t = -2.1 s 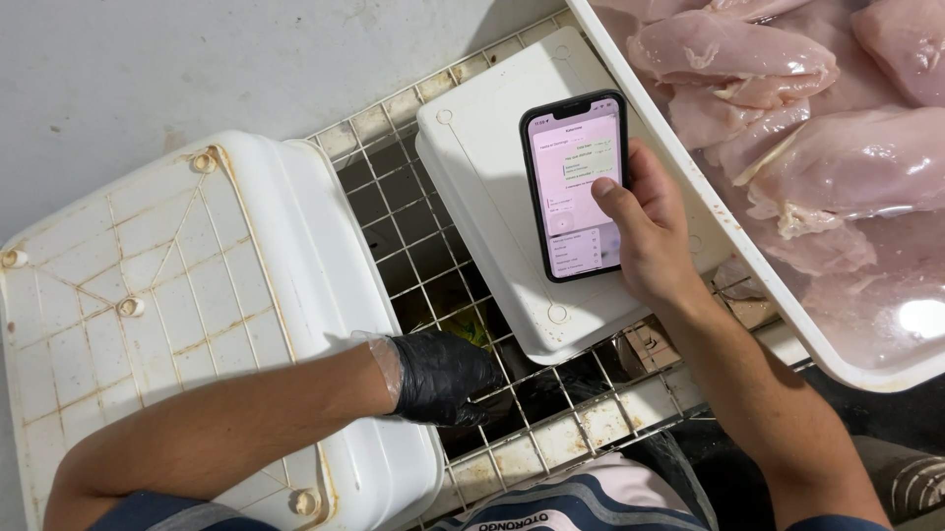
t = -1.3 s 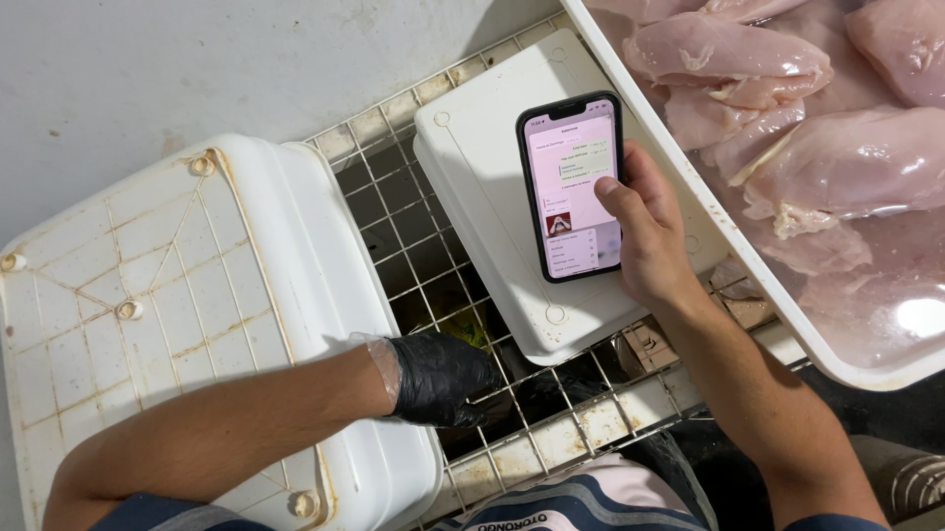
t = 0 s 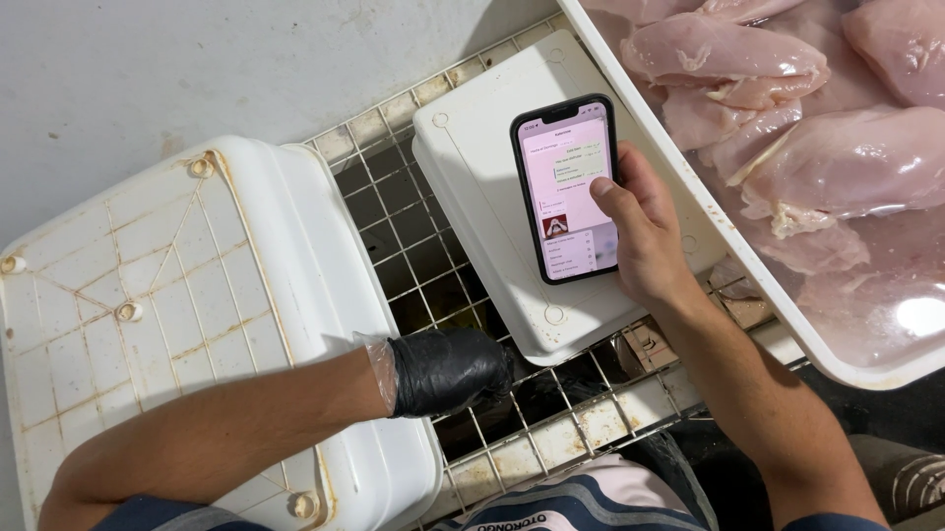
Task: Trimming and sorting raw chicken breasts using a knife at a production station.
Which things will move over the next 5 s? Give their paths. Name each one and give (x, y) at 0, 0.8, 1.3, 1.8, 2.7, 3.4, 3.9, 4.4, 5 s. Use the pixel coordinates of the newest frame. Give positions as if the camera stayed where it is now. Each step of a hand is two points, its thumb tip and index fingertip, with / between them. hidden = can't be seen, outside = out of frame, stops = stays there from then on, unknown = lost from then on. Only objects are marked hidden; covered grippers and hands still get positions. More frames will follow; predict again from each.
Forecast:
black smartphone: (569, 189) (560, 175) (560, 178) (564, 178) (563, 210) (553, 220) (542, 208) (562, 193) (551, 201)
left hand: (483, 391)/(477, 386) (495, 413)/(482, 382) (499, 409)/(482, 398) (487, 397)/(491, 398) (483, 402)/(496, 382) (479, 407)/(485, 381) (475, 407)/(488, 381) (500, 409)/(477, 384) (491, 403)/(501, 383)
right hand: (590, 187)/(575, 164) (573, 241)/(565, 150) (572, 226)/(568, 148) (579, 202)/(578, 148) (580, 205)/(563, 171) (590, 228)/(540, 170) (573, 242)/(553, 189) (569, 255)/(563, 176) (564, 272)/(552, 168)

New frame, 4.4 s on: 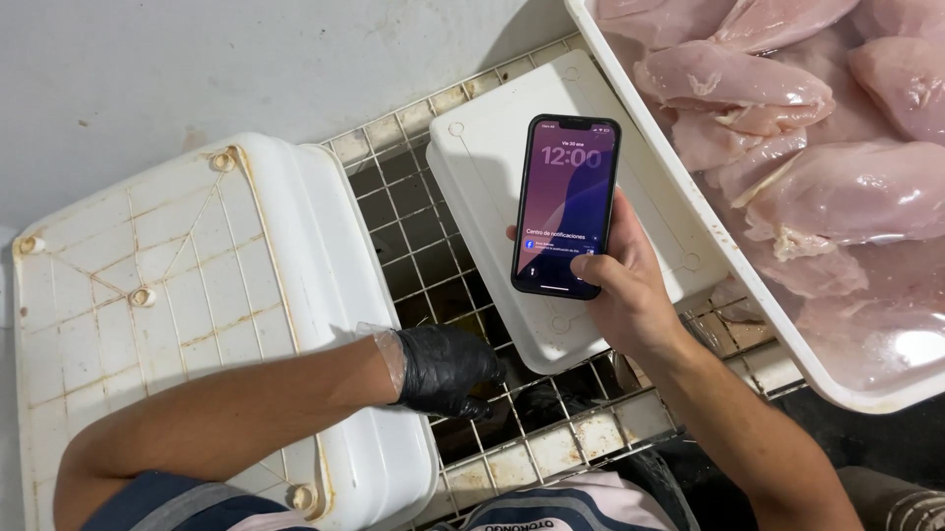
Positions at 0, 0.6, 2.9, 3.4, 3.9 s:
black smartphone: (565, 207) (554, 213) outside outside outside
left hand: (494, 416)/(473, 391) (485, 410)/(497, 391) unknown
right hand: (570, 267)/(567, 191) (564, 282)/(558, 182) (706, 527)/outside outside (683, 524)/outside

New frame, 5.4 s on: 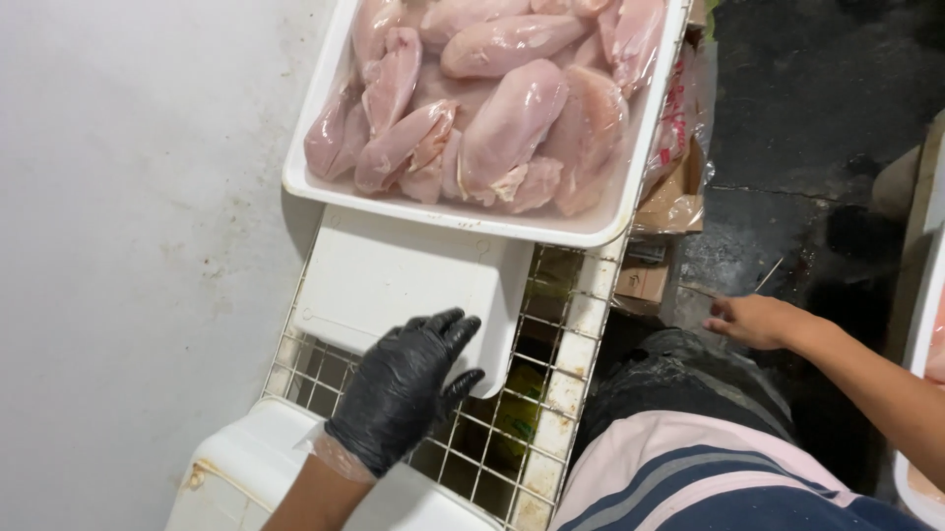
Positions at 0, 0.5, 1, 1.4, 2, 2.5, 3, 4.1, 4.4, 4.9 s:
left hand: (482, 366)/(478, 319) (578, 9)/outside outside outside outside outside outside outside outside outside
right hand: (707, 325)/(717, 318) outside outside outside outside outside outside outside outside outside

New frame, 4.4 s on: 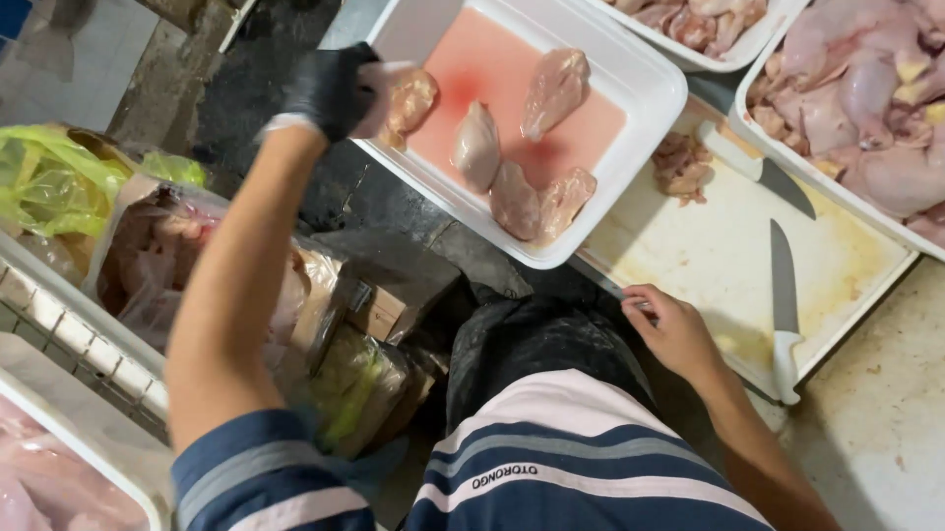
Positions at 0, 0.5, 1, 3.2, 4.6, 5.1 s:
long white-handled knife: (784, 310) (786, 291) (778, 316) hidden (764, 339) (745, 306)
small pale pink chicken fillet: (378, 91) (712, 207) (748, 237) (428, 113) stops
large pink chicken breast: (565, 201) (565, 201) (565, 201) (590, 164) (677, 242) (689, 243)
left hand: (361, 79)/(373, 75) (668, 200)/(690, 198) (701, 229)/(707, 231) (594, 131)/(574, 81) (703, 212)/(692, 216) unknown
right hand: (628, 308)/(624, 295) (764, 357)/(786, 355) (734, 377)/(750, 374) unknown

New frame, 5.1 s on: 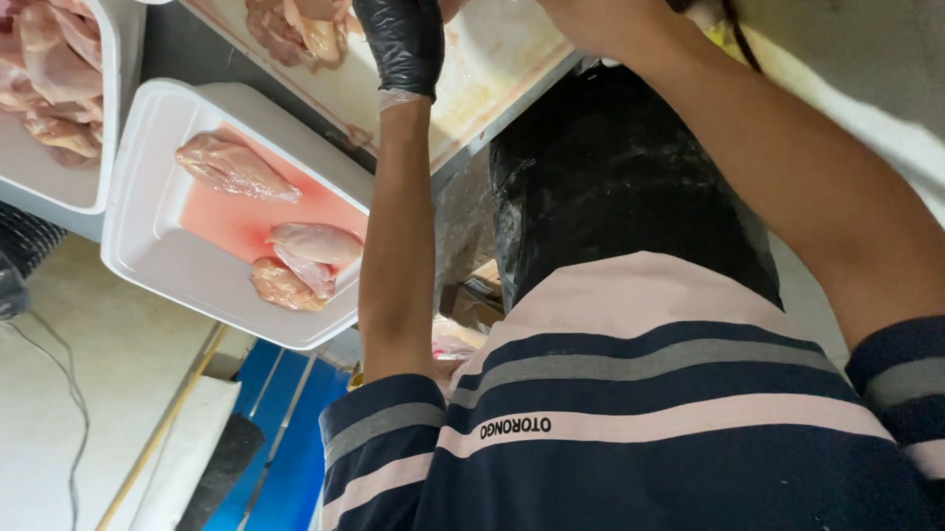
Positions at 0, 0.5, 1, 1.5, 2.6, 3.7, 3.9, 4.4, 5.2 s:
long white-handled knife: (561, 12) (500, 17) (586, 133) outside outside outside outside outside outside
right hand: outside (542, 51)/(547, 28) (649, 147)/(653, 142) (744, 29)/(752, 27) (707, 33)/(729, 48) (713, 59)/(719, 67) (668, 52)/(691, 67) (675, 52)/(679, 82) (612, 50)/(623, 67)

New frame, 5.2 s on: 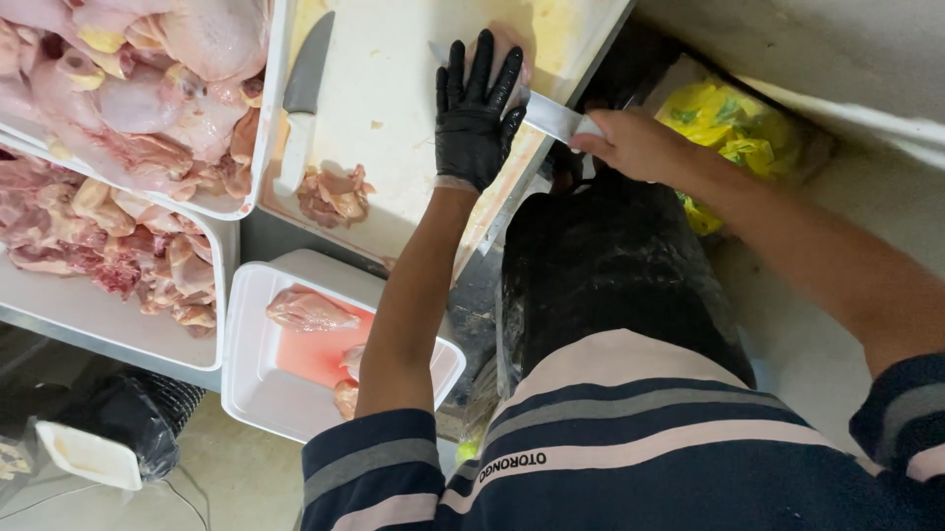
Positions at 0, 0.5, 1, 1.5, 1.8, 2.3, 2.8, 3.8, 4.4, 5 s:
long white-handled knife: (540, 114) (532, 140) (555, 215) (492, 156) (530, 193) (601, 109) (577, 108) (524, 127) (561, 206) (486, 153)
large pink chicken breast: (502, 71) (503, 79) (491, 102) (482, 107) (482, 107) (509, 82) (510, 84) (509, 90) (503, 83) (484, 110)
thin chicken slice: hidden hidden hidden (380, 153) (341, 125) (365, 96) stops
left hand: (522, 103)/(517, 54) (531, 106)/(521, 55) (468, 82)/(457, 38) (349, 150)/(356, 140) (364, 137)/(326, 125) (536, 109)/(528, 51) (540, 112)/(534, 58) (544, 118)/(528, 59) (508, 95)/(494, 43) (365, 156)/(367, 144)
right hand: (571, 142)/(589, 150) (563, 168)/(585, 171) (601, 232)/(623, 231) (545, 185)/(571, 182) (580, 211)/(605, 206) (629, 144)/(639, 163) (613, 146)/(627, 160) (553, 155)/(581, 164) (598, 226)/(615, 231) (533, 183)/(567, 188)

